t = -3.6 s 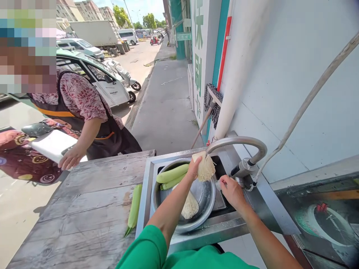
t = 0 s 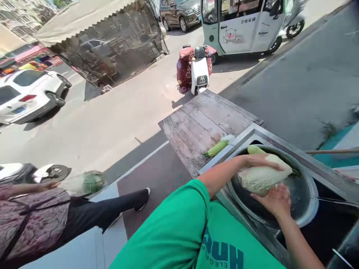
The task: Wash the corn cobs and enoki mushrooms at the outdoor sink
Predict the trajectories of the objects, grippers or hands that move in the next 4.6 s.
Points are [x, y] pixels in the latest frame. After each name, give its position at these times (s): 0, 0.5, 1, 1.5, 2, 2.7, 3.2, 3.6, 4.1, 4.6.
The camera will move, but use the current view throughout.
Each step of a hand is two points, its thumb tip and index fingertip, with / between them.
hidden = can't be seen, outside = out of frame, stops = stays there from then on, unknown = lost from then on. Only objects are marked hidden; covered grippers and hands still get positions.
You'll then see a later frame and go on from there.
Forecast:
large enoki mushroom bunch: hidden [248, 166] [306, 208] [291, 200] [285, 200] [286, 201] [320, 213] [294, 194] [301, 214] [296, 220]
small enoki mushroom bunch: [264, 192] [264, 192] [259, 192] outside stops
clear plastic wrapper: hidden [251, 163] [312, 203] [297, 195] [303, 199] [317, 208] [329, 217] [297, 191] [309, 208] [309, 206]
right hand: [253, 190]/[265, 177] [254, 196]/[258, 176] [324, 210]/[306, 204] [316, 201]/[314, 195] [358, 206]/[348, 208] outside outside/[355, 226] [334, 216]/[346, 206] [314, 212]/[316, 203] [314, 220]/[295, 199]

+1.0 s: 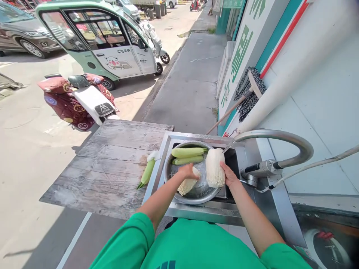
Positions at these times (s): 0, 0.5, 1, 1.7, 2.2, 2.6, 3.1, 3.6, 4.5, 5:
large enoki mushroom bunch: [215, 167] [207, 169] [203, 173] [202, 174] [217, 166] [208, 164] [215, 173] [213, 180] [217, 176] [217, 177]
small enoki mushroom bunch: [188, 183] [220, 170] stops
clear plastic wrapper: [215, 162] [208, 164] [209, 164] [214, 165] [221, 165] [208, 161] [215, 167] [212, 167] [216, 169] [218, 171]
left hand: [198, 180]/[194, 168] [205, 157]/[211, 158] [199, 154]/[215, 166] [211, 169]/[214, 162] [213, 178]/[217, 153] [214, 168]/[206, 157] [211, 158]/[209, 162] [212, 141]/[207, 144] [212, 161]/[211, 160] [218, 157]/[213, 159]
right hand: [219, 162]/[215, 164] [213, 161]/[214, 157] [222, 151]/[223, 153] [227, 149]/[229, 155] [224, 156]/[227, 161] [219, 164]/[223, 152] [216, 168]/[218, 160] [217, 173]/[208, 167] [213, 171]/[214, 159] [220, 170]/[214, 161]

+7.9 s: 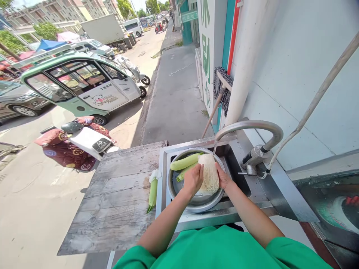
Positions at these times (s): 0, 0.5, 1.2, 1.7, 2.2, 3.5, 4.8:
large enoki mushroom bunch: [208, 173] [220, 161] hidden hidden [228, 172] [217, 183] [195, 188]
clear plastic wrapper: [206, 172] [189, 173] [196, 199] [191, 197] [108, 169] [137, 176] [137, 176]
green zucchini with dark tip: [153, 194] [153, 194] [153, 194] [153, 194] [153, 194] [153, 194] [184, 176]
left hand: [202, 165]/[202, 174] [183, 168]/[179, 175] [179, 211]/[174, 210] [178, 196]/[174, 209] [100, 163]/[109, 167] [191, 179]/[185, 168] [184, 167]/[182, 161]
right hand: [212, 163]/[204, 164] [218, 166]/[216, 167] [224, 165]/[228, 158] unknown

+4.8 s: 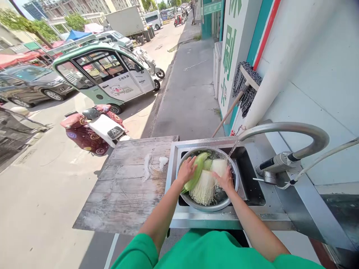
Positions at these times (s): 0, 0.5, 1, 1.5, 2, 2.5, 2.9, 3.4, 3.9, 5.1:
large enoki mushroom bunch: [204, 187] [204, 188] [205, 188] [208, 188] [208, 188] [208, 188] [208, 188] [208, 188] [199, 187] [177, 191]
small enoki mushroom bunch: [219, 168] [219, 168] [219, 168] [219, 168] [219, 168] [219, 168] [219, 168] [219, 168] [212, 162] [181, 158]
round steel basin: [207, 179] [205, 179] [204, 179] [205, 179] [206, 178] [205, 179] [205, 179] [206, 180] [195, 177] [172, 180]
pale green zucchini: [196, 165] [196, 165] [196, 165] [196, 165] [196, 165] [196, 165] [196, 165] [196, 165] [178, 164] [158, 168]
pale green zucchini: [207, 164] [207, 164] [207, 164] [207, 164] [207, 164] [207, 164] [207, 164] [207, 164] [194, 160] hidden
green zucchini with dark tip: [195, 173] [196, 176] [196, 176] [196, 176] [196, 176] [196, 176] [196, 176] [196, 176] [183, 176] [164, 181]
metal faucet lever: [259, 179] [259, 179] [259, 179] [262, 179] [265, 179] stops
left hand: [195, 164]/[193, 157] [182, 164]/[179, 166] [180, 165]/[179, 167] [182, 165]/[180, 165] [183, 166]/[181, 165] [182, 166]/[180, 166] [182, 166]/[180, 166] [183, 164]/[181, 166] [168, 162]/[165, 166] [145, 168]/[143, 172]
right hand: [213, 172]/[227, 165] [207, 177]/[225, 164] [207, 175]/[224, 164] [252, 168]/[246, 170] [279, 178]/[281, 177] [270, 178]/[272, 182] [263, 178]/[260, 176] [233, 171]/[234, 179] [230, 162]/[226, 169] [174, 170]/[184, 156]

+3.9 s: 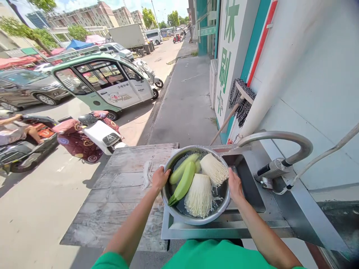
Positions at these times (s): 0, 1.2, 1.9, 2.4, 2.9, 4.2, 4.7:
large enoki mushroom bunch: [200, 195] [178, 200] [183, 201] [189, 202] stops
small enoki mushroom bunch: [214, 169] [184, 165] [188, 165] [194, 166] [198, 165] [203, 164] [203, 164]
round steel basin: [196, 185] [173, 188] [174, 188] [177, 188] [179, 186] [184, 184] [185, 184]
pale green zucchini: [180, 171] [160, 176] [163, 175] [166, 174] [170, 173] [178, 172] [178, 172]
pale green zucchini: [197, 167] hidden [165, 190] [172, 186] [178, 182] [187, 179] [188, 179]
green zucchini with dark tip: [184, 183] [164, 189] [171, 189] [178, 189] [183, 189] [191, 187] [192, 186]
left hand: [168, 169]/[165, 173] [145, 176]/[143, 179] [148, 174]/[149, 176] [153, 173]/[154, 173] [158, 172]/[158, 173] [169, 167]/[169, 167] [171, 167]/[170, 167]
right hand: [229, 169]/[226, 176] [174, 177]/[184, 163] [182, 177]/[190, 165] [186, 178]/[193, 166] [188, 178]/[193, 168] [191, 176]/[193, 168] [191, 177]/[192, 168]

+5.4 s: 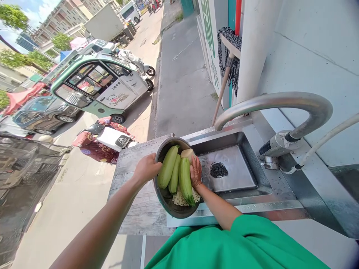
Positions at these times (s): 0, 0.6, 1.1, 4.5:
large enoki mushroom bunch: [186, 196] [188, 195] [196, 185] hidden
left hand: [157, 165]/[157, 164] [154, 168]/[154, 167] [151, 180]/[151, 176] unknown
right hand: [191, 167]/[192, 157] [190, 166]/[191, 157] [201, 162]/[201, 152] unknown

